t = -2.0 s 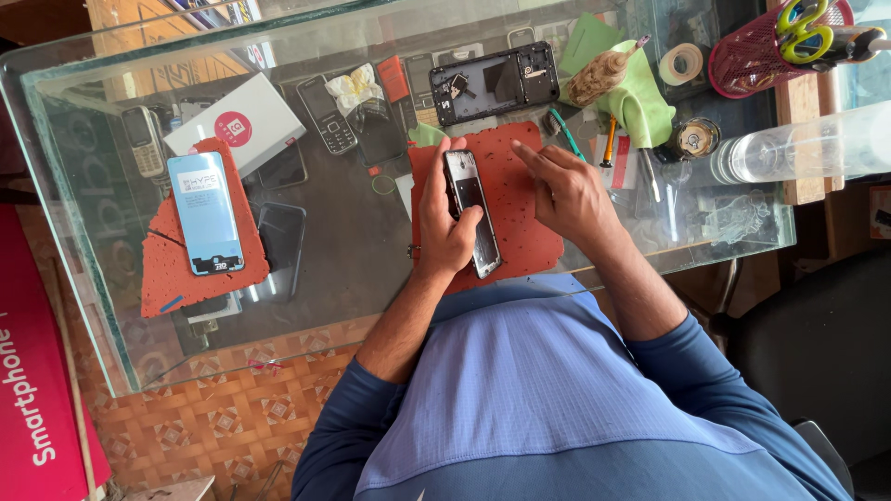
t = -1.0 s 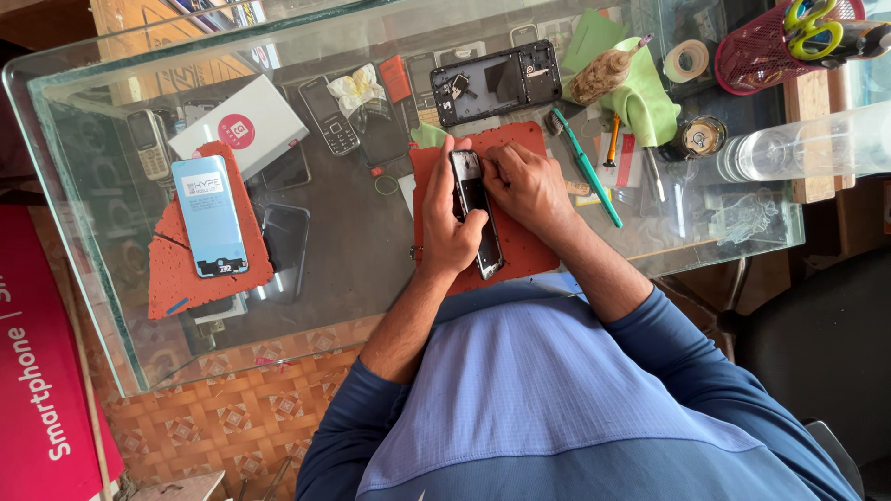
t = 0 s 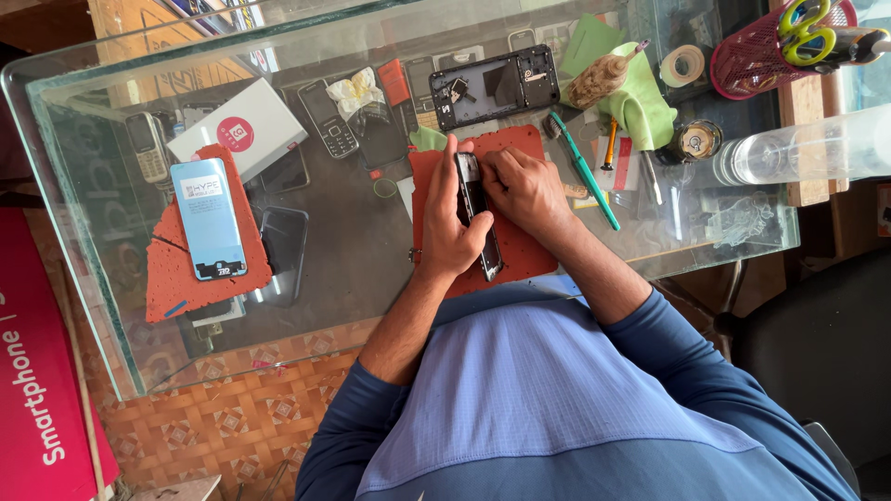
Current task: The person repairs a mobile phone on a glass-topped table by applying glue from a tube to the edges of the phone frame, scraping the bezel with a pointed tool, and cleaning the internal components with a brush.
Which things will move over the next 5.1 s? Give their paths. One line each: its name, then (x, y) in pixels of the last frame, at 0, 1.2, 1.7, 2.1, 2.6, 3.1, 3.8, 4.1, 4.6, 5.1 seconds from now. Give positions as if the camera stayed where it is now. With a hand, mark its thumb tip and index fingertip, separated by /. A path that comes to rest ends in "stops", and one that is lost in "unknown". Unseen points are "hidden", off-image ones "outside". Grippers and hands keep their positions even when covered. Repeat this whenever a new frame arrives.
right hand: (485, 171)/(488, 164) (497, 221)/(500, 215) (511, 263)/(512, 257) (518, 216)/(517, 207) (489, 164)/(496, 161) (490, 163)/(496, 161) (489, 162)/(496, 158) (498, 205)/(505, 200) (514, 261)/(520, 256) (505, 241)/(512, 232)

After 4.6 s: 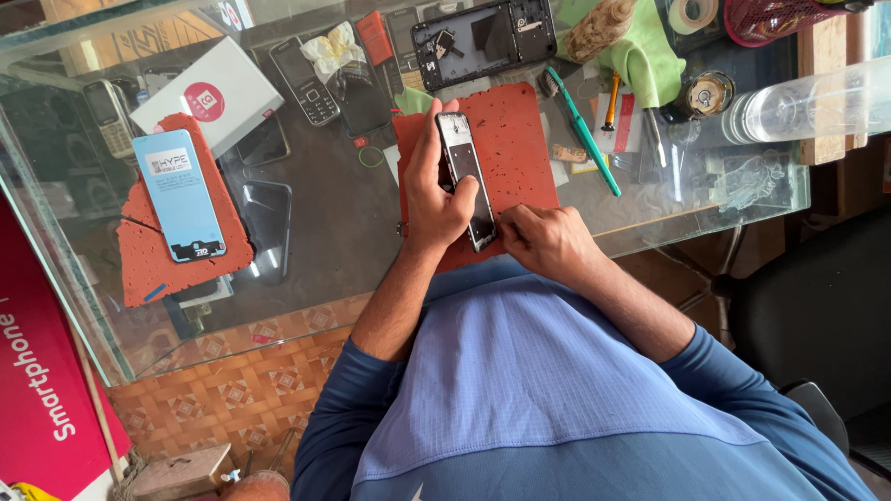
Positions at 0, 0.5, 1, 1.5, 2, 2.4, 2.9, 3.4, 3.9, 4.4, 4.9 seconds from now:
right hand: (506, 231)/(512, 225) (496, 210)/(503, 200) (476, 124)/(479, 115) (505, 232)/(509, 226) (478, 129)/(483, 124) (475, 128)/(480, 126) (475, 125)/(480, 122) (479, 155)/(485, 148) (499, 223)/(503, 217) (494, 207)/(499, 199) (478, 133)/(481, 126)

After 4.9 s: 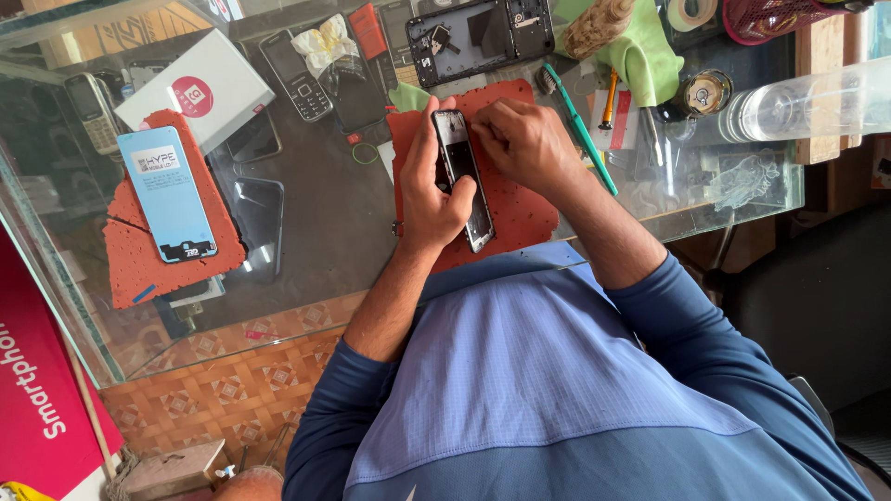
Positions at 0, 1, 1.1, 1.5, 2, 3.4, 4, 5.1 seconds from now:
green toothbrush: (581, 129) (581, 129) (581, 129) (581, 129) (581, 129) (501, 150) (518, 192) (548, 262)
small pointed wooden pick: (475, 122) (474, 122) (474, 123) hidden hidden hidden (538, 157) (538, 157)
left hand: (457, 177)/(430, 97) (458, 178)/(433, 98) (459, 179)/(434, 99) (459, 178)/(435, 98) (460, 173)/(434, 97) (458, 164)/(434, 105) stops
right hand: (478, 130)/(481, 123) (480, 129)/(481, 125) (479, 131)/(481, 125) (482, 154)/(484, 146) (507, 241)/(507, 231) (517, 185)/(495, 131) (534, 226)/(509, 165) (563, 289)/(528, 236)

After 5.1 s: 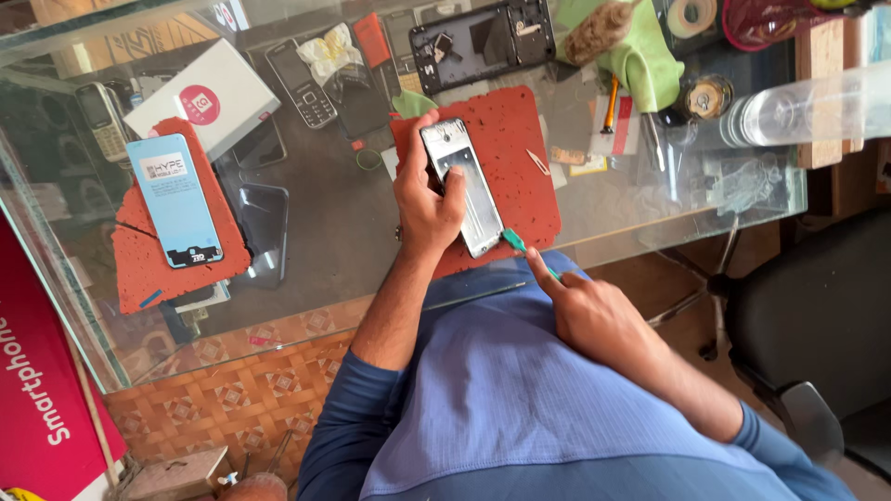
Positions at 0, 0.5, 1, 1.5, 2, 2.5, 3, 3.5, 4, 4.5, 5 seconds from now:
green toothbrush: (547, 270) (499, 162) (490, 161) (507, 146) (496, 157) (513, 154) (532, 236) (532, 236) (532, 236) (532, 236) (524, 207)
right hand: (562, 297)/(527, 245) (495, 195)/(480, 139) (500, 184)/(476, 133) (524, 178)/(483, 127) (512, 187)/(472, 140) (516, 186)/(490, 127) (603, 219)/(592, 171) (594, 223)/(586, 186) (581, 256)/(573, 217) (593, 264)/(589, 224) (524, 222)/(529, 201)

